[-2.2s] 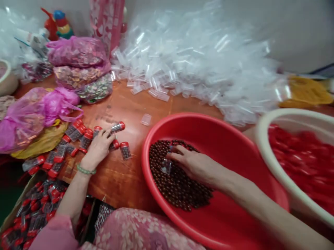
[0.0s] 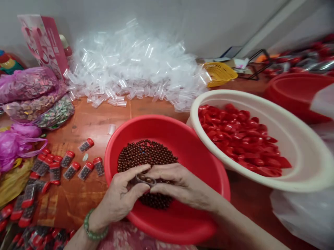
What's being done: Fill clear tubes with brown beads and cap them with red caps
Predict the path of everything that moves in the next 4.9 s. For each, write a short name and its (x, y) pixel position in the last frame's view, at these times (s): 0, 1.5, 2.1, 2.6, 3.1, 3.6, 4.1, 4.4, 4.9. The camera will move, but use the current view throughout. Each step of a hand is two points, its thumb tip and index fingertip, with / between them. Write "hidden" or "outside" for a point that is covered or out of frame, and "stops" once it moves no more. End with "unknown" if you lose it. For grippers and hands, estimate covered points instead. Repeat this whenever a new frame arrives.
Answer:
clear tube for brown beads: (144, 181) (133, 172) (130, 171) (130, 173) (130, 173) (130, 173) (120, 164) (124, 166) (124, 167)
handful of red caps: hidden hidden hidden (277, 127) (164, 157) stops
handful of red caps: hidden hidden hidden hidden hidden (213, 129) (249, 111) (171, 147) (161, 148)
left hand: (146, 188)/(150, 169) (138, 173)/(139, 168) (137, 172)/(136, 164) (137, 174)/(137, 166) (136, 176)/(136, 168) (138, 175)/(138, 167) (127, 166)/(127, 159) (132, 167)/(132, 161) (132, 167)/(134, 164)

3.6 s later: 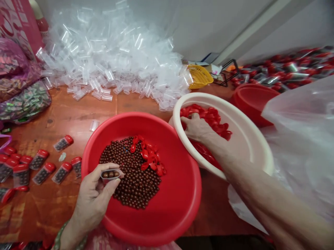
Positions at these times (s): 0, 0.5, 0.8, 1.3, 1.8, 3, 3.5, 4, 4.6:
clear tube for brown beads: (110, 176) (99, 166) (104, 168) (104, 169) (105, 170) (105, 170) (105, 175) (105, 172) (104, 181)
red cap: hidden hidden hidden (148, 145) (120, 166) (117, 169) (103, 169) (105, 163) (101, 162)
handful of red caps: (192, 128) (227, 113) (155, 146) (144, 146) stops
left hand: (118, 177)/(120, 168) (108, 168)/(107, 160) (113, 170)/(113, 163) (112, 170)/(115, 165) (122, 171)/(117, 165) (114, 174)/(114, 165) (120, 180)/(124, 172) (115, 180)/(119, 179) (98, 162)/(118, 175)
right hand: (176, 124)/(178, 120) (212, 119)/(218, 118) (156, 152)/(154, 151) (143, 148)/(138, 142) (120, 175)/(115, 171) (123, 168)/(111, 158) (113, 171)/(93, 165) (102, 188)/(103, 157) (104, 182)/(99, 157)

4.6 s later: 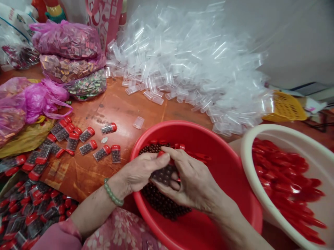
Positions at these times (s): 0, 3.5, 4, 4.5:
bunch of empty clear tubes: hidden (173, 91) (181, 86) (235, 59)
left hand: (173, 154)/(179, 174) (162, 88)/(155, 79) unknown

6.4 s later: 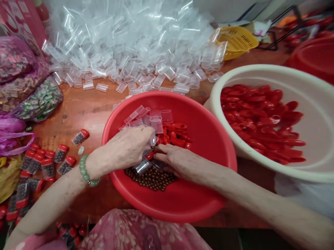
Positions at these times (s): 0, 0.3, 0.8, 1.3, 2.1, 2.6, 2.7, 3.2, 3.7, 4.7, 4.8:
clear tube for brown beads: hidden hidden hidden (148, 182) (146, 175) (137, 175) (136, 174) (132, 170) (137, 178) (140, 175) (140, 177)
red cap: hidden hidden hidden hidden hidden hidden hidden (161, 156) (159, 174) (173, 150) (169, 145)
right hand: (165, 166)/(154, 163) (171, 158)/(164, 162) (153, 182)/(144, 184) (149, 194)/(142, 180) (151, 185)/(161, 187) (161, 171)/(154, 168) (161, 165)/(154, 166) (158, 160)/(158, 159) (174, 168)/(175, 162) (172, 152)/(168, 138) (168, 149)/(165, 137)

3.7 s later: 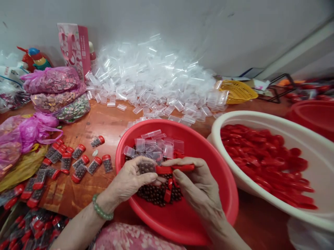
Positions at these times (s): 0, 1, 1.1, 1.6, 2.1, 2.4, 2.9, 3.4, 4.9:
clear tube for brown beads: (148, 169) (150, 167) (150, 168) (149, 167) (145, 171) (145, 169) (162, 206) (128, 184) (80, 153)
red cap: (164, 170) (177, 155) (174, 149) (150, 156) (147, 164) (148, 160) (139, 167) (130, 174) (85, 148)
left hand: (163, 176)/(157, 166) (143, 168)/(161, 159) (143, 170)/(162, 160) (156, 170)/(160, 172) (152, 175)/(155, 174) (157, 167)/(163, 168) unknown
right hand: (177, 169)/(178, 166) (177, 158)/(175, 149) (173, 153)/(172, 146) (152, 160)/(147, 155) (152, 172)/(144, 161) (147, 177)/(145, 152) (165, 210)/(156, 191) (144, 190)/(134, 161) (176, 164)/(173, 152)

